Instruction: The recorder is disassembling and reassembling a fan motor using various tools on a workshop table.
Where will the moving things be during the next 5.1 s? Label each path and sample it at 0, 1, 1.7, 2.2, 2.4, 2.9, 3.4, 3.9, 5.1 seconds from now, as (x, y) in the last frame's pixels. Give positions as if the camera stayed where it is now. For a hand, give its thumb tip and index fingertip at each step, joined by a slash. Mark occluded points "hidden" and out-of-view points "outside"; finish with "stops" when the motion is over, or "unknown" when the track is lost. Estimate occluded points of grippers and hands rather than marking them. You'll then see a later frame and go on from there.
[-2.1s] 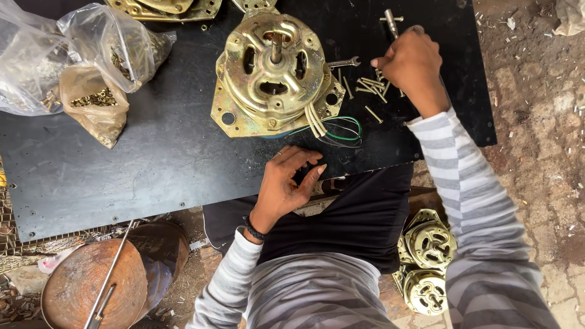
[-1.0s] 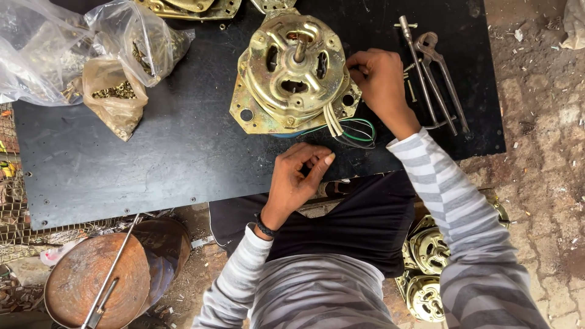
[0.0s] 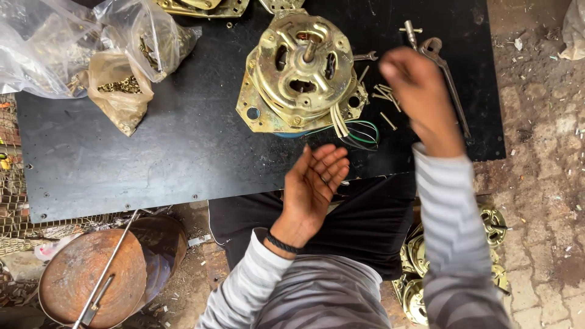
brass-coloured fan motor: (302, 72) (302, 72) (302, 72) (302, 72) (299, 71) (306, 117) stops
T-handle socket wrench: (420, 73) (421, 75) (464, 128) (387, 119) (358, 111) (390, 178) (410, 163) (342, 153) (363, 104)
handful of small brass nuts: hidden (296, 167) (288, 157) (282, 150) (280, 147) hidden hidden hidden (280, 177)
left hand: (304, 147)/(333, 148) (279, 144)/(298, 138) (285, 141)/(306, 142) (269, 146)/(283, 138) (265, 129)/(277, 127) (280, 167)/(290, 165) (281, 169)/(289, 164) (281, 162)/(290, 156) (266, 150)/(286, 159)
right hand: (376, 76)/(378, 75) (423, 113)/(433, 105) (469, 138)/(461, 134) (384, 77)/(374, 75) (358, 72)/(348, 65) (390, 148)/(384, 155) (524, 139)/(504, 154) (454, 119)/(413, 128) (320, 133)/(313, 137)

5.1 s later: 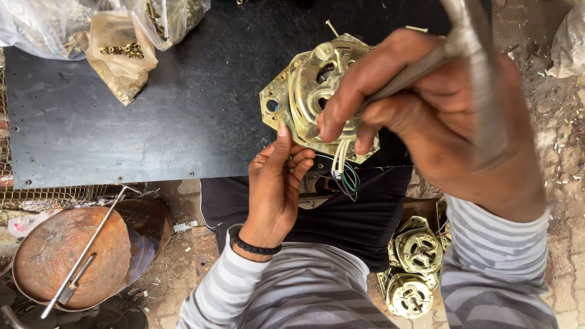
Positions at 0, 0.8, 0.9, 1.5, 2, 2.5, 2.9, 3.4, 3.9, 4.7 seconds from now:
T-handle socket wrench: (416, 73) (382, 92) (399, 103) (403, 94) (383, 95) (386, 106) (387, 79) (397, 107) (393, 67) (407, 80)
left hand: (278, 132)/(296, 143) (280, 130)/(295, 148) (280, 130)/(294, 148) (280, 130)/(296, 146) (282, 129)/(298, 148) (280, 128)/(294, 146) (285, 133)/(294, 145) (283, 123)/(292, 143) (282, 124)/(292, 139) (277, 126)/(288, 136)
right hand: (368, 101)/(352, 109) (347, 98)/(336, 104) (335, 112)/(339, 98) (334, 121)/(329, 138) (337, 106)/(333, 122) (337, 128)/(316, 147) (329, 121)/(319, 125) (320, 135)/(321, 120) (337, 116)/(336, 94) (357, 103)/(346, 78)

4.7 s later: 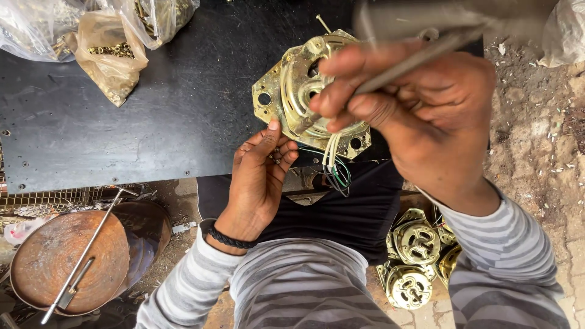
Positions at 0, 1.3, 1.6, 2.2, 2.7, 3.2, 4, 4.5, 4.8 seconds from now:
T-handle socket wrench: (398, 70) (392, 72) (404, 76) (373, 93) (371, 95) (370, 98) (379, 77) (378, 74) (378, 90)
left hand: (271, 124)/(282, 133) (269, 143)/(283, 143) (296, 198)/(302, 188) (271, 147)/(286, 139) (279, 150)/(289, 139) (278, 148)/(287, 139) (283, 143)/(290, 137) (265, 134)/(287, 137) (275, 127)/(287, 140)
right hand: (350, 95)/(339, 70) (381, 83)/(367, 78) (384, 93)/(367, 94) (365, 114)/(342, 107) (361, 116)/(336, 105) (357, 119)/(336, 107) (364, 103)/(345, 100) (338, 110)/(329, 100) (310, 125)/(315, 113)

